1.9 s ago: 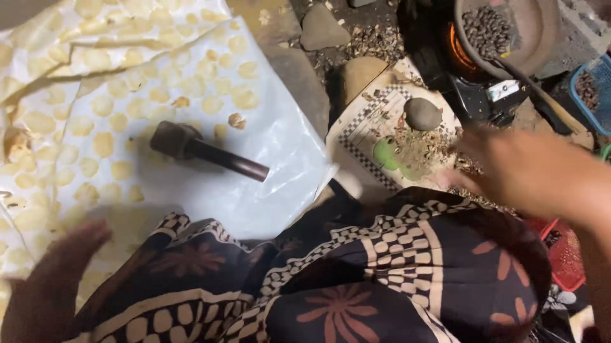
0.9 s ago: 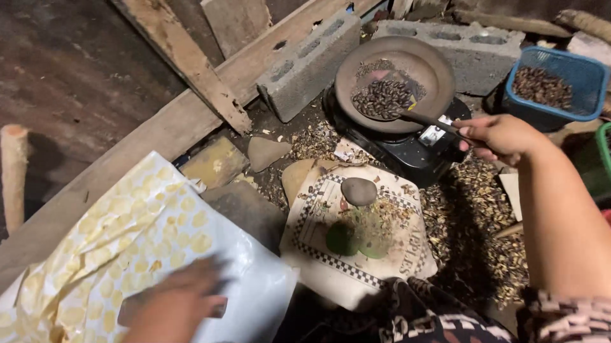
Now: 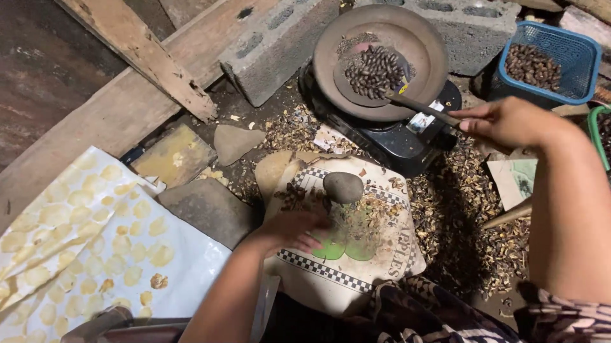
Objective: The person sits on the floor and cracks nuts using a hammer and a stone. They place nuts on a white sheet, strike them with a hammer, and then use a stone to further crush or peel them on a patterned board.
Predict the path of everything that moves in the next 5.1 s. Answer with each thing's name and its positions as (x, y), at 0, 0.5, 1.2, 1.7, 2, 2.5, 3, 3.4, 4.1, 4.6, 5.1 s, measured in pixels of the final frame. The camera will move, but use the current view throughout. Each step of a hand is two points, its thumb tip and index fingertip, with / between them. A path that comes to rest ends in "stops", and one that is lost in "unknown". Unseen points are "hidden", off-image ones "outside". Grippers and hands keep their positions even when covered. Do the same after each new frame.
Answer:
round grey stone: (343, 187) (343, 187) (341, 169) (370, 211) (367, 208) (358, 208) (357, 215) (357, 217) (338, 208) (337, 206) (342, 217)
heap of dark roasting nuts: (374, 71) (369, 83) stops
small handful of nuts: hidden (368, 64) (305, 209) (319, 218) (327, 222) (318, 224) (325, 222) (327, 223) (305, 219) (298, 224) (305, 226)
left hand: (315, 213)/(326, 218) (294, 198)/(302, 191) (296, 183)/(314, 180) (322, 225)/(326, 213) (332, 225)/(330, 218) (324, 225)/(320, 213) (333, 224)/(327, 213) (309, 224)/(308, 211) (312, 222)/(308, 215) (304, 227)/(304, 214) (317, 224)/(312, 217)
right hand: (460, 123)/(450, 114) (356, 71)/(376, 61) (329, 186)/(325, 164) (357, 232)/(356, 202) (359, 232)/(359, 202) (344, 226)/(348, 202) (345, 236)/(344, 209) (352, 241)/(349, 214) (335, 234)/(328, 209) (326, 234)/(324, 206) (334, 243)/(328, 214)

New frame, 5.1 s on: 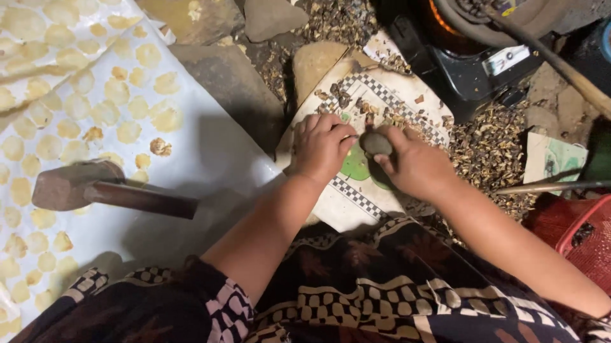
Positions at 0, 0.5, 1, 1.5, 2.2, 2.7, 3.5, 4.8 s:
round grey stone: (376, 143) (373, 128) (344, 136) (355, 137) (340, 120) (373, 113) hidden hidden
small handful of nuts: (351, 137) (342, 136) (328, 132) (357, 157) stops
left hand: (352, 142)/(351, 132) (337, 134)/(338, 124) (327, 140)/(329, 124) (338, 139)/(334, 129) (320, 135)/(321, 114) (320, 136)/(324, 114) (249, 58)/(230, 35) (382, 127)/(382, 114)
right hand: (376, 164)/(377, 132) (373, 146)/(380, 119) (351, 155)/(350, 125) (361, 156)/(360, 126) (343, 138)/(347, 104) (370, 141)/(365, 103) outside (369, 102)/(372, 119)

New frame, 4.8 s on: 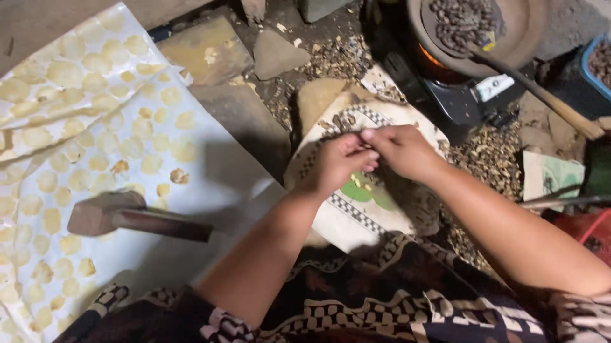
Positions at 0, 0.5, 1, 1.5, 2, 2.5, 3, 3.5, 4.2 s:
round grey stone: hidden (371, 145) (352, 141) (363, 135) (347, 154) (397, 147) (403, 148) stops
small handful of nuts: (360, 181) (360, 181) (360, 181) (360, 181) (360, 181) (360, 181) (356, 180) (348, 160) (349, 171)
left hand: (374, 155)/(373, 142) (338, 152)/(341, 144) (338, 156)/(330, 141) (336, 162)/(335, 149) (333, 161)/(331, 147) (336, 168)/(337, 162) (353, 175)/(358, 173) (346, 156)/(353, 155) (344, 165)/(346, 164)
right hand: (360, 134)/(364, 148) (367, 168)/(367, 134) (354, 155)/(355, 136) (355, 149)/(363, 125) (347, 170)/(353, 149) (404, 161)/(408, 156) (392, 186)/(390, 176) (382, 192)/(384, 185) (372, 185)/(369, 185)

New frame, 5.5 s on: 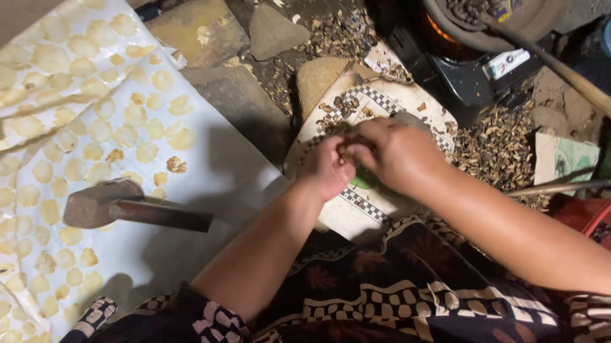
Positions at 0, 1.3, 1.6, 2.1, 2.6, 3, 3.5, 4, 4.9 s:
metal hammer with dark handle: (127, 210) (223, 65) (212, 101) (219, 104) (224, 121) (215, 128) (213, 125) (177, 116) (187, 148)
white plastic sheet with flattened chips: (140, 165) (140, 165) (140, 165) (140, 165) (140, 165) (140, 165) (140, 165) (145, 186) (153, 179)
left hand: (347, 137)/(357, 139) (217, 125)/(218, 125) (145, 161)/(147, 155) (143, 167)/(149, 160) (190, 149)/(179, 134) (150, 167)/(149, 163) (181, 174)/(176, 162) (146, 153)/(113, 124) (130, 148)/(113, 149)
right hand: (354, 152)/(356, 144) (194, 120)/(208, 104) (205, 127)/(232, 112) (206, 131)/(236, 104) (208, 154)/(235, 160) (205, 159)/(233, 146) (197, 161)/(211, 192) (177, 145)/(194, 137) (186, 167)/(209, 151)

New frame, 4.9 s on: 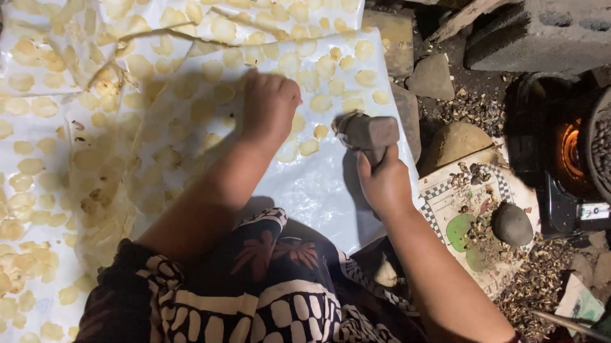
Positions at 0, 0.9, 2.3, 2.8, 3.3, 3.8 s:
metal hammer with dark handle: (372, 141) (384, 138) (350, 146) (312, 162) (307, 171) (314, 184)
white plastic sheet with flattened chips: (282, 138) (266, 145) (266, 145) (261, 152) (274, 138) (278, 139)
left hand: (301, 106)/(296, 100) (288, 138)/(284, 128) (295, 169)/(295, 167) (215, 132)/(202, 126) (249, 133)/(223, 92) (207, 137)/(172, 71)
right hand: (361, 156)/(382, 153) (366, 163)/(389, 161) (337, 177)/(354, 167) (315, 187)/(333, 176) (306, 192)/(323, 175) (528, 213)/(524, 195)

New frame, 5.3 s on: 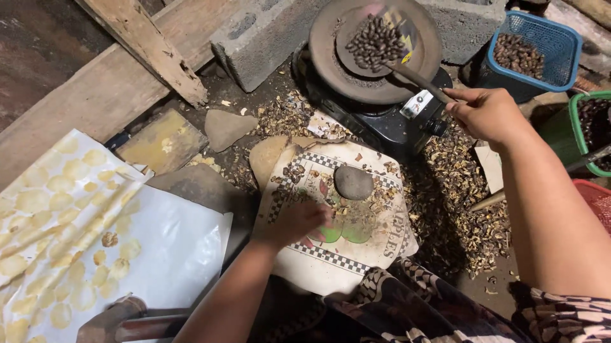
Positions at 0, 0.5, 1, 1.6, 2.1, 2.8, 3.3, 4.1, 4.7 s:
round grey stone: (353, 182) (353, 182) (353, 182) (353, 182) (353, 182) (353, 182) (353, 182) (358, 179) (343, 202)
ladle with long wooden handle: (425, 84) (430, 81) (419, 88) (426, 81) (421, 92) (423, 103) stops
heap of dark roasting nuts: (376, 43) (377, 40) (368, 60) (379, 38) (366, 54) (349, 49) (349, 49) (349, 49) hidden
small handful of nuts: hidden hidden hidden hidden hidden (362, 49) (361, 88) (319, 207) (314, 205)
left hand: (328, 215)/(333, 216) (328, 226)/(316, 252) (325, 223)/(314, 249) (325, 222)/(313, 249) (316, 213)/(313, 228) (281, 190)/(288, 190) (271, 148)/(295, 145) (322, 210)/(321, 201) (314, 210)/(316, 202)
right hand: (448, 105)/(443, 92) (462, 100)/(452, 89) (458, 99)/(444, 97) (448, 95)/(449, 93) (450, 111)/(448, 105) (350, 52)/(363, 48) (351, 82)/(346, 83) (354, 193)/(349, 169) (335, 216)/(336, 190)

